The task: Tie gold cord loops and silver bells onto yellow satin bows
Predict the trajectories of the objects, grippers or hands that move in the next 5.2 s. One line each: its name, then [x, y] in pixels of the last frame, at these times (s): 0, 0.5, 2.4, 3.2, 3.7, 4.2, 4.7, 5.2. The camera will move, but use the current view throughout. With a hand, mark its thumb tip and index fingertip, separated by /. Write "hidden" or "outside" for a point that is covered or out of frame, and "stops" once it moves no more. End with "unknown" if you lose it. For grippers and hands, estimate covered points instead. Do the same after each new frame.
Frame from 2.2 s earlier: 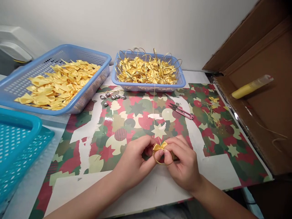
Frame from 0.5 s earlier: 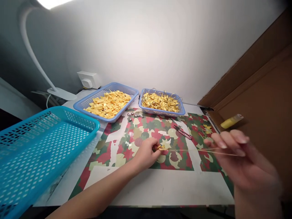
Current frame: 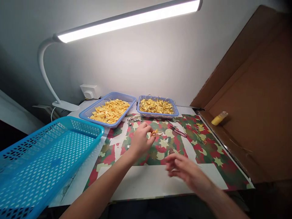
yellow satin bow with gold loop and silver bell: [155, 133] [144, 134] [149, 136] [145, 122] [177, 200] [157, 130] [160, 136] [160, 137]
needle with yellow thread: [190, 137] [191, 134] hidden hidden [184, 157] [167, 136] [164, 138] [165, 138]
left hand: [153, 134]/[153, 137] [144, 133]/[143, 137] [149, 138]/[147, 139] [146, 124]/[142, 123] [175, 197]/[164, 187] [157, 130]/[154, 132] [158, 136]/[156, 137] [160, 138]/[158, 140]
right hand: [176, 155]/[169, 157] [208, 129]/[213, 134] unknown

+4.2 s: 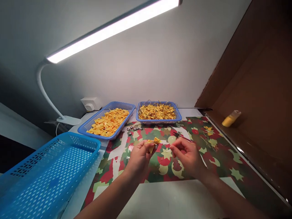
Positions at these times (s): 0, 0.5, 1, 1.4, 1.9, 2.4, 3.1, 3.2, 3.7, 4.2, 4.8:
yellow satin bow with gold loop and silver bell: [155, 142] [160, 148] [160, 149] [162, 150] stops
needle with yellow thread: [168, 148] [165, 150] [166, 150] [167, 151] [167, 152] [167, 151] [167, 152] [167, 151] [166, 153] [165, 154] [170, 145]
left hand: [155, 143]/[152, 144] [159, 147]/[157, 149] [161, 150]/[159, 152] [162, 147]/[159, 153] [163, 150]/[163, 152] [164, 147]/[163, 153] [163, 150]/[162, 154] [164, 152]/[161, 154] [163, 152]/[157, 157] [159, 149]/[155, 156] [163, 152]/[161, 156]
right hand: [171, 145]/[173, 151] [169, 151]/[167, 155] [170, 152]/[168, 154] [170, 152]/[168, 156] [170, 152]/[169, 156] [169, 151]/[168, 155] [169, 150]/[169, 155] [170, 151]/[168, 156] [168, 152]/[168, 158] [167, 154]/[166, 160] [168, 153]/[166, 149]

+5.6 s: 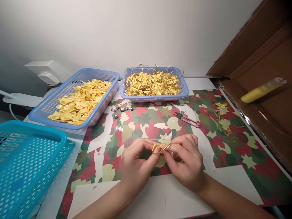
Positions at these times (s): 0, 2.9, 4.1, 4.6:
yellow satin bow with gold loop and silver bell: [161, 147] [155, 133] [162, 143] [163, 144]
needle with yellow thread: [172, 152] [197, 154] [170, 153] [170, 152]
left hand: [158, 148]/[157, 155] [157, 132]/[151, 139] [160, 143]/[159, 147] [159, 144]/[160, 147]
right hand: [166, 146]/[167, 152] [239, 165]/[219, 172] [173, 150]/[173, 158] [173, 150]/[174, 159]

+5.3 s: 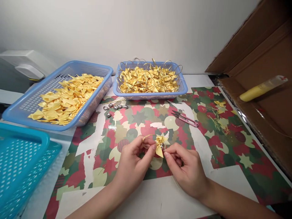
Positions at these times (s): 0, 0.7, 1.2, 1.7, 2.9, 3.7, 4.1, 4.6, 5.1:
right hand: [168, 153]/[167, 161] [168, 154]/[170, 163] [167, 156]/[168, 164] [167, 156]/[169, 164] [168, 155]/[169, 164] [164, 152]/[166, 161] [163, 149]/[164, 158] [163, 148]/[165, 157] [163, 150]/[165, 159]

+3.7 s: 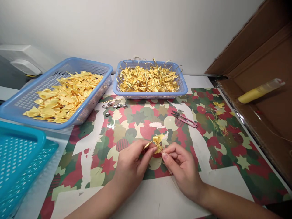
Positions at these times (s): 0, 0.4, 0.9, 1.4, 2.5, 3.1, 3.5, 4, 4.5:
left hand: [152, 148]/[154, 152] [154, 147]/[156, 151] [154, 146]/[156, 150] [154, 147]/[155, 152] [151, 148]/[155, 152] [155, 145]/[157, 151] [158, 145]/[158, 145] [159, 144]/[159, 148] [162, 148]/[159, 153]
right hand: [163, 152]/[165, 161] [162, 150]/[163, 158] [163, 148]/[164, 157] [162, 151]/[164, 159] [162, 151]/[164, 160] [162, 148]/[164, 156] [163, 146]/[163, 153] [161, 149]/[160, 155] [159, 150]/[159, 156]

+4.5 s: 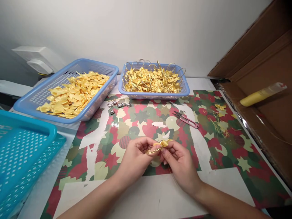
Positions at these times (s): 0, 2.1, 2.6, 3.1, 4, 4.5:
yellow satin bow with gold loop and silver bell: [162, 145] [158, 138] [155, 142] [155, 181] hidden hidden
needle with yellow thread: [162, 151] hidden hidden [214, 75] [158, 135] [158, 136]
left hand: [163, 145]/[160, 150] [148, 142]/[151, 147] [143, 137]/[152, 138] unknown

